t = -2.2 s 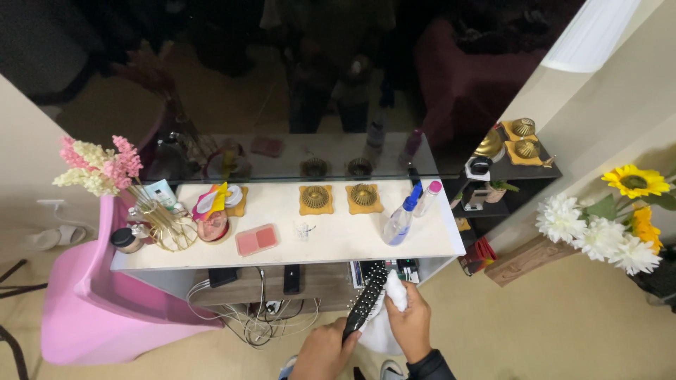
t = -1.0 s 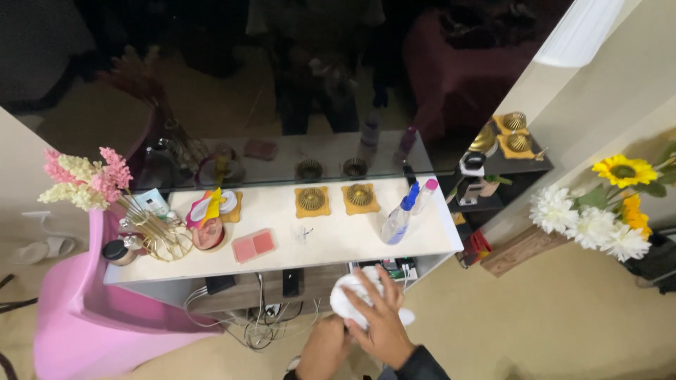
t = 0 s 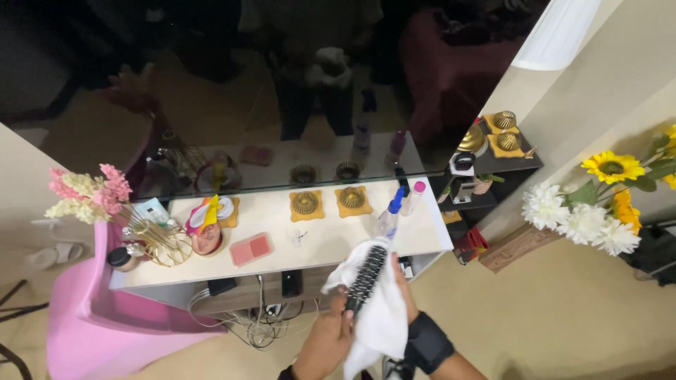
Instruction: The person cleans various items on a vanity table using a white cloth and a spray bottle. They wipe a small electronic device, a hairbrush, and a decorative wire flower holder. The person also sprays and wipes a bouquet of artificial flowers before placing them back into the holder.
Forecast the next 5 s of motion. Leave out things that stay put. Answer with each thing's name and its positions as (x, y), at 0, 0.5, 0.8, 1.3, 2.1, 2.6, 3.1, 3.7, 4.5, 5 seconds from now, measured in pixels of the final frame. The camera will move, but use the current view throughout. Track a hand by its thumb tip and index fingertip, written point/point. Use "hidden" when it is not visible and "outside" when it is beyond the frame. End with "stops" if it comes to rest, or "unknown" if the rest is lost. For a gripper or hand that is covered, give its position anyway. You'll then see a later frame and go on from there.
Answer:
black hairbrush: (364, 281) (367, 286) (352, 285) (317, 246) (247, 267) (238, 277) (251, 277) (246, 279) (246, 278) (266, 271)
white cloth: (378, 311) (386, 315) (385, 296) (320, 335) (277, 330) (295, 330) (332, 305) (318, 334) (388, 303) (419, 219)
left hand: (347, 310)/(348, 299) (368, 320)/(364, 313) (342, 318)/(343, 317) (297, 296)/(300, 269) (247, 266)/(244, 249) (214, 256)/(232, 250) (233, 266)/(242, 254) (211, 271)/(237, 249) (220, 274)/(222, 271) (237, 273)/(235, 269)
right hand: (396, 252)/(364, 253) (388, 243)/(365, 263) (376, 241)/(378, 257) (308, 285)/(299, 279) (257, 306)/(263, 302) (283, 315)/(291, 295) (338, 295)/(337, 287) (319, 327)/(317, 309) (408, 281)/(424, 260) (395, 223)/(431, 196)

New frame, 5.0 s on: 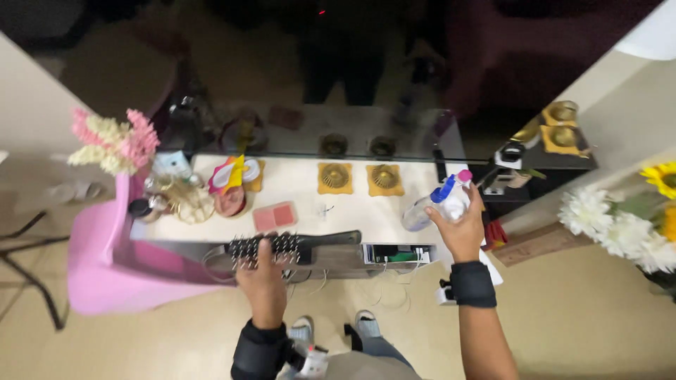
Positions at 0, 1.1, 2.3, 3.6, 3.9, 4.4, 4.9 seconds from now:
black hairbrush: (293, 245) (300, 236) (298, 250) (321, 264) (285, 248) (268, 245) (267, 247)
white cloth: (456, 207) (400, 289) (405, 300) (439, 294) (423, 255) (425, 223) (423, 238)
clear spray bottle with blue trigger: (426, 208) (361, 306) (360, 317) (384, 319) (414, 232) (409, 194) (403, 196)
left hand: (263, 244)/(261, 240) (281, 234)/(280, 228) (283, 244)/(280, 241) (285, 249)/(311, 236) (250, 253)/(263, 226) (245, 252)/(241, 225) (254, 251)/(244, 227)
right hand: (430, 208)/(474, 184) (344, 294)/(350, 261) (346, 308)/(354, 276) (387, 341)/(376, 302) (413, 232)/(429, 210) (418, 189)/(442, 169) (445, 232)/(455, 220)

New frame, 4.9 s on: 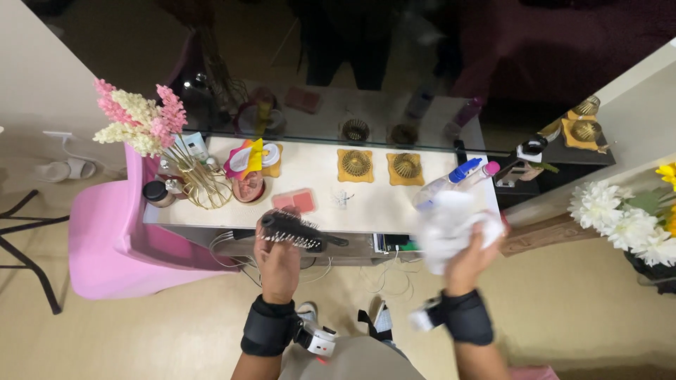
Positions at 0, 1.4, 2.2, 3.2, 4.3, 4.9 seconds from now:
black hairbrush: (300, 232) (326, 251) (335, 240) (273, 230) (284, 233) (317, 234)
white cloth: (454, 229) (360, 304) (361, 248) (418, 254) (423, 274) (353, 252)
left hand: (287, 236)/(277, 211) (346, 255)/(340, 248) (336, 224)/(331, 222) (242, 208)/(243, 204) (248, 212)/(252, 208) (294, 214)/(296, 212)
right hand: (478, 224)/(488, 212) (350, 304)/(343, 265) (354, 268)/(359, 254) (387, 267)/(397, 237) (380, 256)/(393, 233) (357, 258)/(355, 240)

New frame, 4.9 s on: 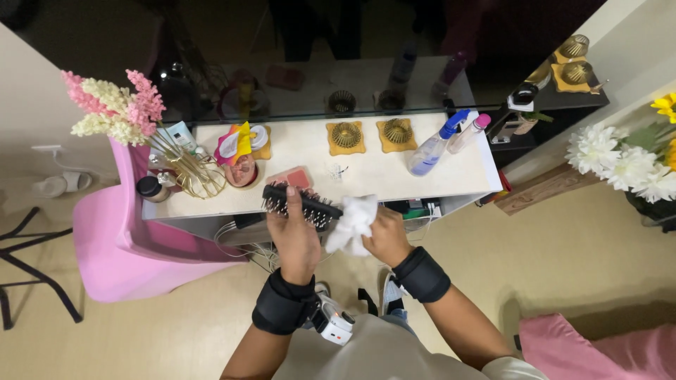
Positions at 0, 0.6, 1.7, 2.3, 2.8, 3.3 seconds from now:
black hairbrush: (315, 208) (302, 198) (312, 208) (315, 209) (324, 225) (415, 262)
white cloth: (353, 225) (402, 203) (373, 229) (384, 219) (406, 244) (430, 221)
left hand: (289, 191)/(291, 189) (260, 191)/(265, 187) (260, 203)/(271, 187) (316, 204)/(292, 185) (319, 219)/(318, 205) (441, 277)/(441, 248)
right hand: (358, 230)/(354, 213) (430, 187)/(426, 179) (385, 217)/(384, 194) (379, 232)/(392, 194) (424, 232)/(426, 218) (428, 259)/(453, 235)

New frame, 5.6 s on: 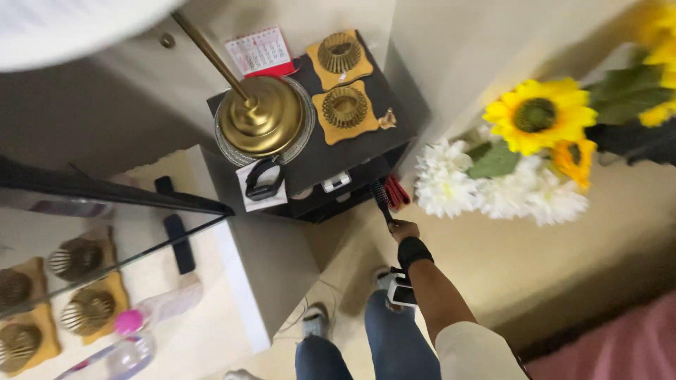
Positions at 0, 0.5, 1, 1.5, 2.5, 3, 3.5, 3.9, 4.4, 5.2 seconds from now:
clear spray bottle with blue trigger: (118, 360) (118, 360) (118, 360) (118, 360) (118, 360) (118, 360) (118, 360) (137, 314) (118, 334) outside
right hand: (387, 226)/(391, 231) (389, 187)/(392, 175) (372, 302)/(370, 301) outside outside/(14, 379) outside (104, 339)/(118, 348) (131, 300)/(148, 289) (120, 316)/(123, 298) outside

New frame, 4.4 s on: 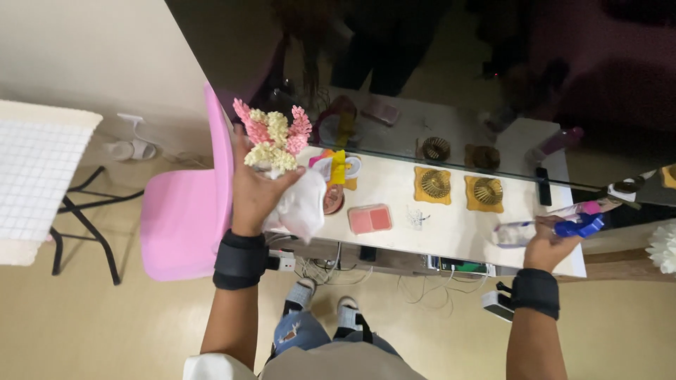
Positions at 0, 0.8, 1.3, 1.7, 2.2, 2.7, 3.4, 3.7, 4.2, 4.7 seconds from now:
white cloth: (299, 205) (308, 226) (280, 286) (297, 334) (304, 348) (303, 343) (309, 333) (321, 315) (301, 248) (315, 222)
clear spray bottle with blue trigger: (533, 231) (444, 288) (399, 309) (396, 341) (386, 326) (392, 313) (478, 244) (493, 233) (497, 223) (491, 220)
pink and cream artificial flowers in gold wire holder: (275, 148) (305, 168) (285, 225) (313, 240) (311, 253) (323, 255) (316, 250) (285, 238) (233, 208) (312, 175)
left hand: (301, 170)/(241, 131) (307, 199)/(293, 194) (286, 251)/(282, 238) (304, 297)/(292, 284) (306, 309)/(294, 298) (308, 311)/(297, 297) (313, 301)/(301, 286) (318, 282)/(301, 264) (289, 218)/(276, 215) (303, 199)/(294, 178)
right hand: (539, 222)/(578, 214) (453, 274)/(477, 257) (397, 296)/(405, 276) (379, 326)/(375, 300) (361, 312)/(365, 298) (371, 299)/(371, 280) (483, 236)/(509, 216) (498, 220)/(541, 217) (482, 223)/(543, 218) (419, 243)/(436, 237)

